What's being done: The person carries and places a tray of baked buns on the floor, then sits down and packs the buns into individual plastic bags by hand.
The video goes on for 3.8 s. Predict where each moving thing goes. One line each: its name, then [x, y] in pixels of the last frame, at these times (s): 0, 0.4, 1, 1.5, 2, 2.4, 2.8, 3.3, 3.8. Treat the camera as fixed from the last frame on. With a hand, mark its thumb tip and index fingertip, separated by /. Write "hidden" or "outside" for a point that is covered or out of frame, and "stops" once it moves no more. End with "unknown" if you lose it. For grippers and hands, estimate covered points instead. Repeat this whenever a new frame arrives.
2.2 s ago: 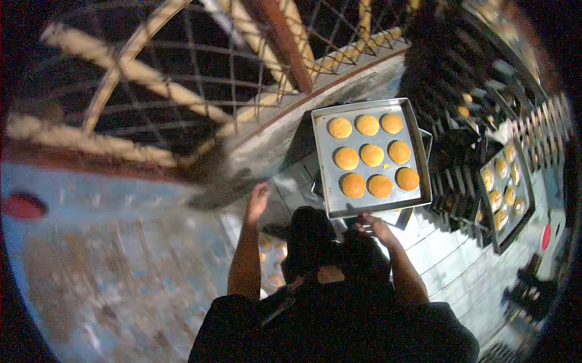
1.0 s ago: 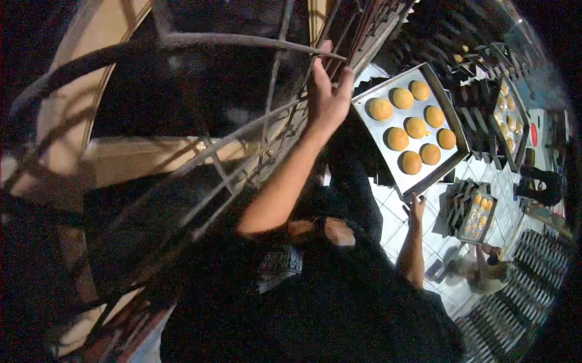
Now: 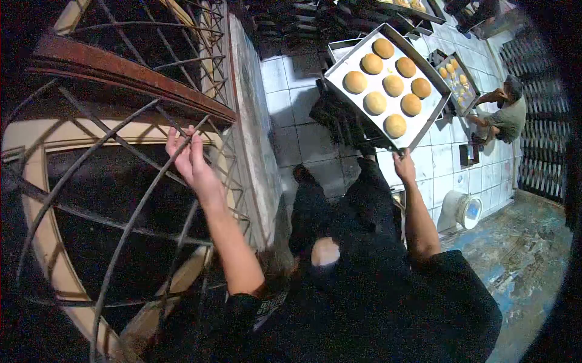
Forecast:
stack of metal trays topped with nine plain buns: [391, 86] [394, 78] [399, 76] [399, 71] [400, 76] [418, 81] [456, 95] [479, 107] [488, 107]
left hand: [193, 136]/[175, 126] [194, 137]/[174, 129] [353, 19]/[345, 16] [377, 27]/[371, 26] [377, 28]/[371, 30] [399, 34]/[393, 35] [439, 54]/[434, 52] [463, 77]/[455, 72] [471, 78]/[465, 75]
right hand: [394, 150]/[402, 149] [401, 143]/[412, 140] [408, 123]/[395, 133] [407, 124]/[397, 132] [405, 134]/[396, 143] [423, 137]/[416, 147] [463, 146]/[454, 153] [491, 150]/[484, 155] [498, 147]/[492, 150]

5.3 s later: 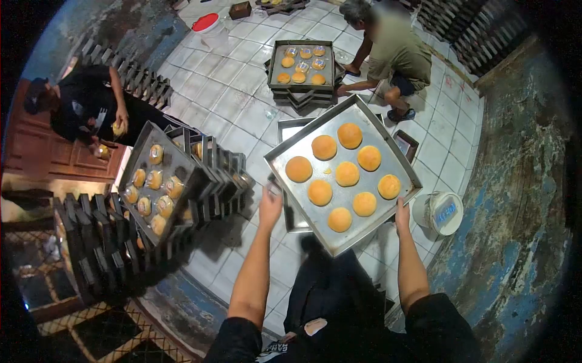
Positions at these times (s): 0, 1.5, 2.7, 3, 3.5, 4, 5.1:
stack of metal trays topped with nine plain buns: [345, 174] [352, 108] [351, 96] stops
left hand: [280, 194]/[270, 184] [254, 303]/[256, 303] [206, 159]/[210, 158] [217, 140]/[222, 140] [257, 182]/[261, 181] [335, 178]/[338, 178] [412, 216]/[406, 218]
right hand: [402, 197]/[401, 199] [383, 168]/[381, 168] [315, 142]/[310, 148] [319, 145]/[323, 153] [365, 150]/[375, 164] [424, 145]/[418, 150] [432, 116]/[426, 104]

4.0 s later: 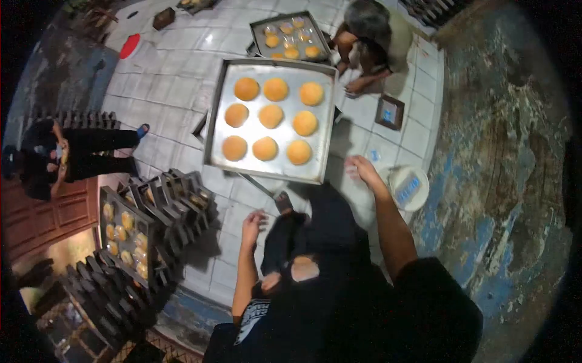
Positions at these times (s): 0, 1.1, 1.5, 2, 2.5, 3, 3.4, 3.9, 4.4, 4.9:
stack of metal trays topped with wrapped and plain buns: [290, 39] [290, 39] [290, 39] [290, 39] [328, 120] [324, 170] [325, 206] [330, 217] stops
white lidded bucket: [406, 190] [406, 190] [406, 190] [406, 190] [406, 190] [406, 190] [406, 190] [406, 190] [413, 197] [393, 213]
round golden bun: [312, 52] [312, 52] [312, 52] [312, 52] [347, 102] [345, 149] [352, 188] [351, 197] stops
round golden bun: [292, 54] [292, 54] [292, 54] [292, 54] [342, 119] [341, 168] [347, 205] [347, 218] stops
left hand: [258, 215]/[263, 211] [344, 237]/[340, 235] [360, 244]/[365, 245] [352, 207]/[349, 212] [366, 230]/[358, 238] [377, 251]/[372, 259] [382, 261]/[376, 267] [392, 262]/[383, 274] [406, 251]/[396, 263] [401, 261]/[393, 275]
right hand: [352, 156]/[348, 160] [359, 120]/[351, 105] [364, 122]/[362, 122] [324, 133]/[326, 124] [327, 153]/[323, 141] [327, 193]/[321, 180] [326, 225]/[324, 215] [340, 287]/[337, 290] [414, 200]/[405, 202] [377, 206]/[377, 212]

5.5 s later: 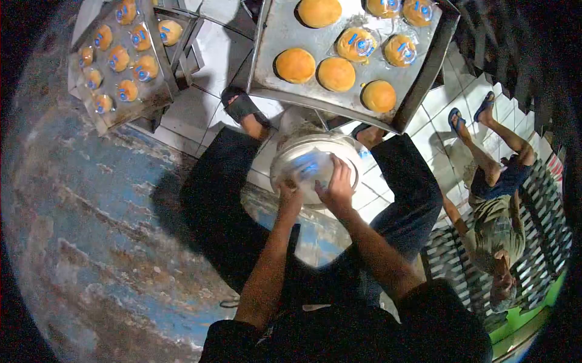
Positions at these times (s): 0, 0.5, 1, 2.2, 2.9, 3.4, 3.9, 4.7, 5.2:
bundle of clear plastic bags with blue print: [307, 168] [306, 172] [309, 178] [326, 169] [329, 168] [341, 205] stops
clear plastic bag with blue label: hidden hidden hidden hidden hidden [358, 217] [308, 175] [326, 257] [333, 267]
round golden bun: [378, 96] [378, 96] [378, 96] [378, 96] [378, 96] [378, 96] [380, 97] [359, 245] [331, 251]
left hand: [302, 184]/[293, 177] [303, 188]/[291, 179] [301, 191]/[285, 173] [319, 205]/[307, 176] [312, 234]/[296, 212] [338, 213]/[342, 208] [291, 184]/[286, 171] [308, 251]/[316, 213] [328, 265]/[344, 236]
right hand: [317, 181]/[335, 156] [315, 183]/[321, 162] [321, 180]/[323, 167] [341, 177]/[335, 170] [331, 181]/[327, 174] [391, 218]/[394, 218] [382, 91]/[398, 84] [356, 275]/[381, 240] [345, 288]/[345, 271]

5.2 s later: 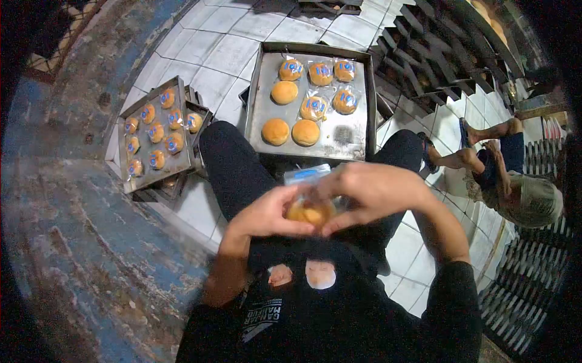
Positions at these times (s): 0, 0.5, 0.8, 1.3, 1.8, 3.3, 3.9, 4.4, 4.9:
bundle of clear plastic bags with blue print: [306, 179] [306, 179] [306, 179] [306, 179] [306, 179] [306, 179] [306, 190] [307, 191] [311, 189]
clear plastic bag with blue label: [309, 211] [265, 166] [267, 158] [223, 175] [233, 189] [264, 208] [341, 136] stops
round golden bun: [310, 213] [262, 160] [265, 151] [216, 176] [228, 191] [262, 208] [341, 136] stops
clear plastic bag with blue label: hidden hidden hidden hidden hidden hidden hidden [303, 172] [266, 159]
left hand: [311, 232]/[321, 198] [231, 155]/[267, 140] [234, 148]/[266, 126] [183, 188]/[217, 159] [210, 194]/[201, 185] [224, 202]/[221, 199] [229, 189]/[224, 185] [277, 195]/[267, 176] [259, 169]/[266, 167]
right hand: [330, 228]/[319, 201] [289, 222]/[284, 211] [286, 217]/[280, 207] [235, 199]/[225, 188] [231, 180]/[231, 174] [254, 207]/[247, 182] [325, 178]/[327, 173] [323, 178]/[328, 179] [312, 127]/[328, 120]

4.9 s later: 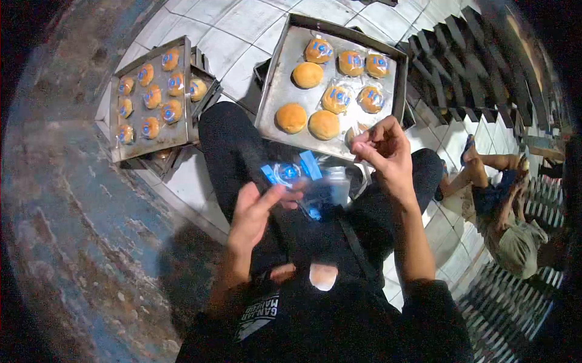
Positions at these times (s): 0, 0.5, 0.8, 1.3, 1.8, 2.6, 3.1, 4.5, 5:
clear plastic bag with blue label: [293, 172] [236, 108] [235, 155] [254, 157] [359, 149] [410, 177] [363, 223] [270, 169] [199, 211]
round golden bun: [325, 124] [325, 124] [324, 125] [343, 140] [395, 152] [438, 183] [399, 208] [270, 159] [200, 207]
left hand: [282, 181]/[289, 178] [225, 125]/[223, 124] [228, 168]/[228, 166] [243, 172]/[244, 168] [287, 245]/[309, 227] [368, 279]/[376, 273] [363, 252]/[367, 187] [227, 148]/[250, 113] [169, 217]/[205, 187]
right hand: [355, 145]/[374, 141] [339, 81]/[351, 70] [326, 115]/[340, 119] [354, 134]/[347, 115] [399, 164]/[400, 126] [445, 196]/[445, 160] [397, 233]/[421, 183] [290, 246]/[285, 236] [226, 231]/[220, 218]

